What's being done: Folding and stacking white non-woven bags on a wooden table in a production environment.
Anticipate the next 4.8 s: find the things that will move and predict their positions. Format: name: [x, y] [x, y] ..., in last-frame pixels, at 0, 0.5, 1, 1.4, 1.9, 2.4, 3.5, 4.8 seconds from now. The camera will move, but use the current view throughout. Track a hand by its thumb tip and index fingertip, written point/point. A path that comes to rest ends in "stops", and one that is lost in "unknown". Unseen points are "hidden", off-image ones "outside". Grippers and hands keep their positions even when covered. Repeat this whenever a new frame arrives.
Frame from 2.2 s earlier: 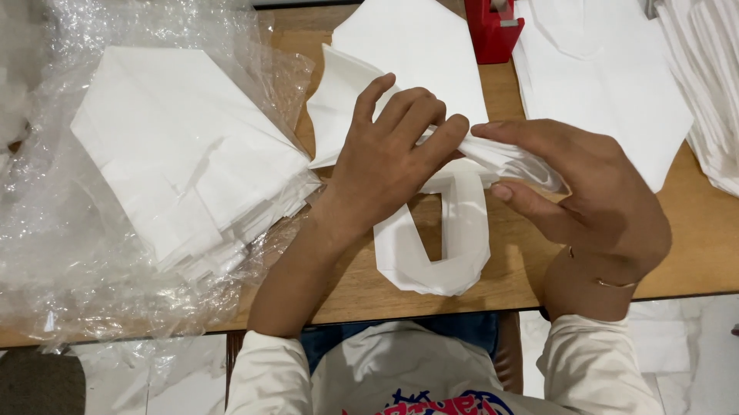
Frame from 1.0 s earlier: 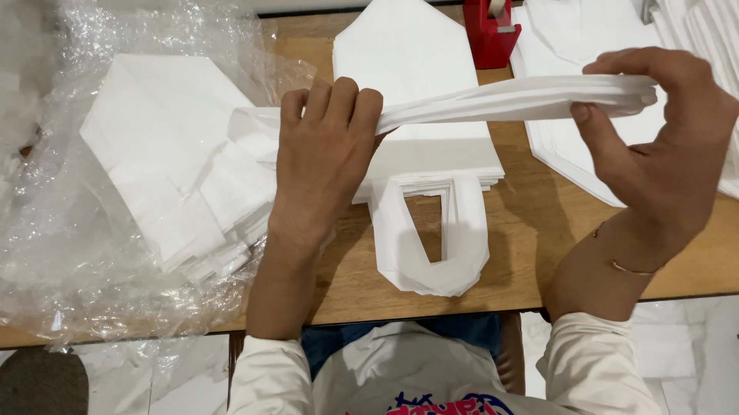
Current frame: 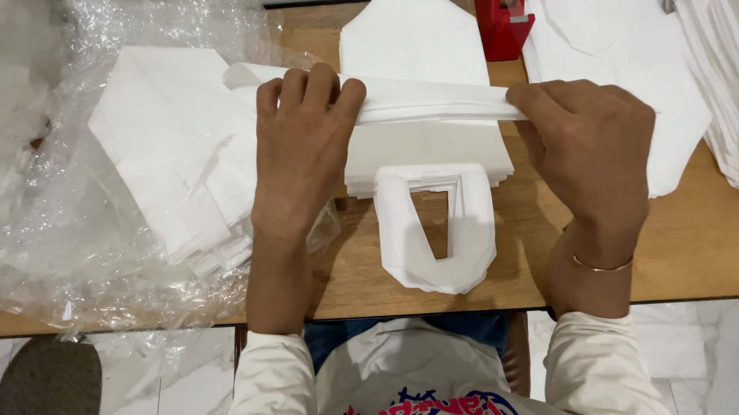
bundle of white non-woven bags: [433, 104] [421, 114] [390, 135] [366, 183] [396, 247] [402, 332] [236, 211] [192, 171]
left hand: [310, 120]/[343, 99] [357, 123]/[385, 104] [296, 136]/[325, 108] [284, 181]/[248, 135] [182, 219]/[202, 202] [227, 198]/[207, 207] [322, 332]/[294, 284] [262, 243]/[239, 211]
right hand: [534, 97]/[523, 102] [517, 101]/[501, 115] [462, 151]/[454, 134] [371, 186]/[355, 147] [441, 264]/[414, 206] [427, 341]/[395, 290] [260, 200]/[271, 143] [271, 232]/[246, 202]

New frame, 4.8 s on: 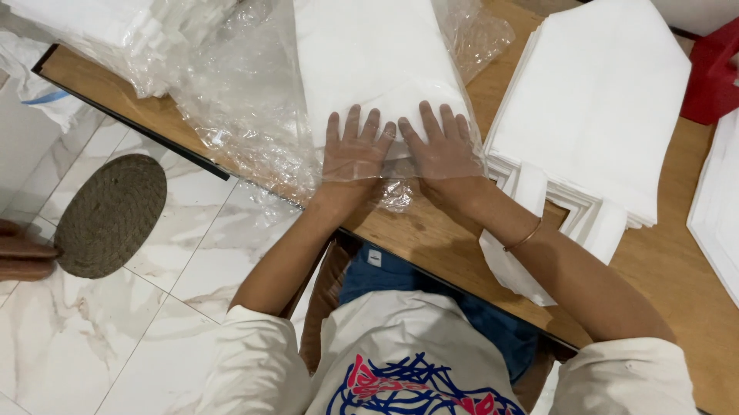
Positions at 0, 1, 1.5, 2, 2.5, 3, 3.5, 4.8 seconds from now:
bundle of white non-woven bags: [375, 75] [386, 53] stops
bundle of white non-woven bags: [589, 110] [589, 110] [589, 110] [596, 123] [608, 127] [625, 130] [697, 115] [666, 118]
left hand: [397, 165]/[391, 129] [492, 252]/[519, 221] [577, 177]/[568, 153] [521, 164]/[544, 146] [558, 122]/[574, 120] [568, 123]/[587, 118] [673, 106]/[675, 63] [652, 169]/[710, 162]
right hand: [411, 160]/[404, 124] [530, 211]/[513, 186] [633, 197]/[641, 172] [624, 201]/[633, 175] [645, 191]/[671, 168] [674, 181]/[700, 177] outside outside

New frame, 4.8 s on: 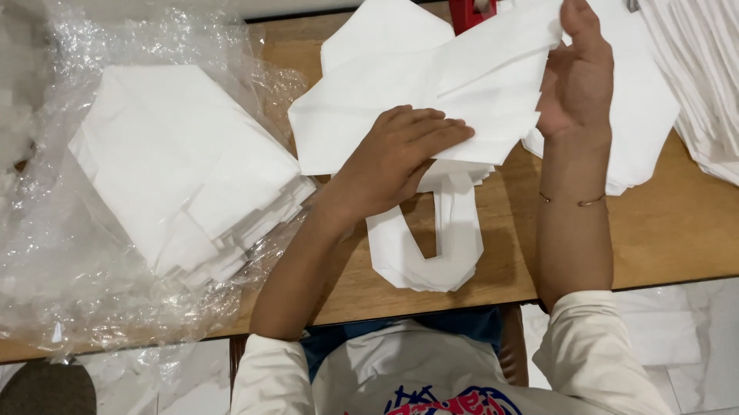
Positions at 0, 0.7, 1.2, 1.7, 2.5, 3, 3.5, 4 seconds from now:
bundle of white non-woven bags: [433, 98] [413, 105] [403, 112] [501, 105] [421, 122] [414, 121] [418, 142] [403, 224]
left hand: [437, 154]/[467, 130] [439, 132]/[416, 56] [437, 132]/[436, 92] [394, 108]/[373, 93] [384, 115]/[365, 117] [380, 103]/[357, 111] [325, 105]/[345, 100] [183, 253]/[198, 242]
right hand: [564, 8]/outside [501, 135]/[490, 69] [461, 138]/[466, 90] [646, 88]/[657, 70] [456, 114]/[476, 110] [457, 113]/[472, 106] [433, 152]/[411, 110] [442, 253]/[409, 197]

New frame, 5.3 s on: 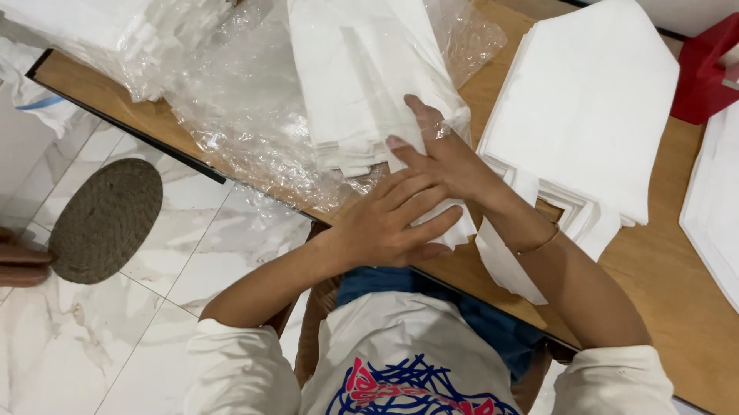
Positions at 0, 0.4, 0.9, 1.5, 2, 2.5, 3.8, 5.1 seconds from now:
bundle of white non-woven bags: [398, 127] [401, 136] [391, 136] [376, 104] [372, 79] [371, 67] [382, 60] [382, 60]
left hand: [457, 245]/[461, 212] [406, 250]/[399, 211] [409, 273]/[420, 235] [398, 219]/[410, 201] [374, 191]/[387, 158] [389, 169]/[382, 129] [474, 228]/[495, 201] [528, 169]/[556, 163]
right hand: [402, 139]/[411, 99] [430, 139]/[451, 106] [431, 151]/[454, 119] [438, 160]/[438, 126] [413, 190]/[403, 158] [416, 164]/[402, 124] [504, 206]/[493, 190] [644, 183]/[637, 167]

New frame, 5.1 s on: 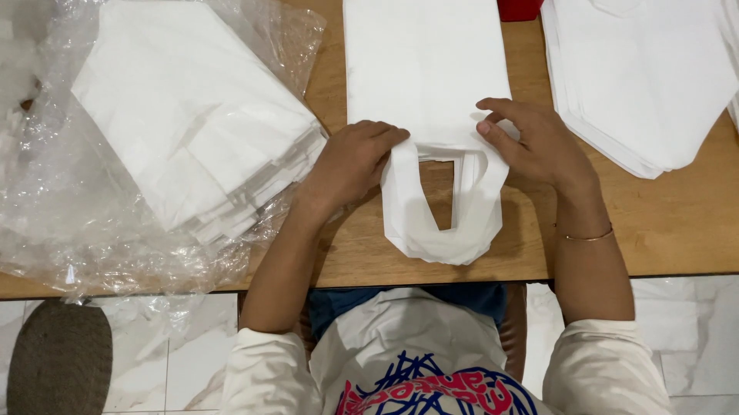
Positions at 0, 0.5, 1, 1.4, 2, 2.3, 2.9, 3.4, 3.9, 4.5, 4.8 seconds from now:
bundle of white non-woven bags: [427, 69] [475, 57] [481, 65] [471, 76] [479, 21] [461, 30] [479, 82] [459, 59] [439, 69] [443, 66] [464, 49]
left hand: [385, 153]/[408, 136] [376, 44]/[408, 28] [433, 95]/[405, 48] [383, 49]/[398, 59] [496, 102]/[480, 30] [484, 71]/[527, 32] [453, 179]/[517, 127] [470, 86]/outside [476, 97]/[489, 16] [443, 95]/[446, 93] [441, 61]/[492, 54]
right hand: [487, 121]/[478, 106] [535, 75]/[549, 33] [557, 37]/[571, 48] [541, 74]/[546, 57] outside [563, 27]/outside outside [597, 95]/[568, 32] [512, 139]/[520, 87] [521, 153]/[530, 84] [585, 181]/[578, 14]

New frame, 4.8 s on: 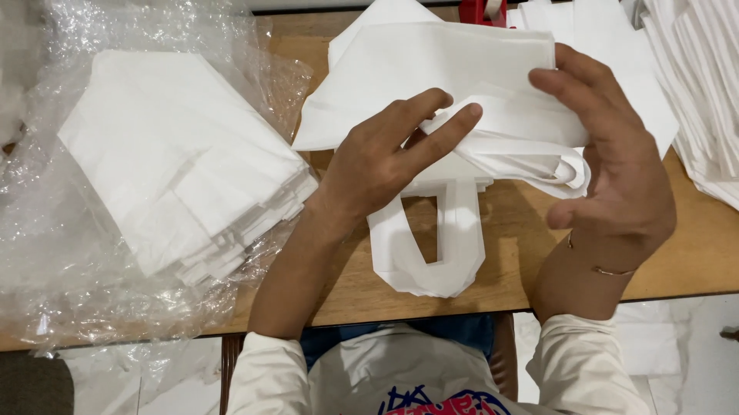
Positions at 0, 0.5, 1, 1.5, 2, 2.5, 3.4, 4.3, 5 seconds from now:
bundle of white non-woven bags: [445, 104] [502, 75] [468, 75] [473, 96] [430, 116] [434, 131] [460, 98] [433, 124] [429, 135]
left hand: [424, 112]/[469, 109] [435, 140]/[433, 135] [418, 126]/[424, 141] [422, 172]/[462, 148] [455, 129]/[439, 89] [430, 115]/[472, 113] [339, 107]/[368, 111] [316, 114]/[350, 107] [368, 114]/[391, 125]
right hand: [556, 217]/[538, 77] [691, 56]/outside [594, 76]/[633, 27] [570, 77]/[596, 50] [499, 195]/[514, 127] [509, 147]/[513, 124] [581, 97]/[619, 61] [536, 127]/[523, 114] [496, 135]/[489, 124]

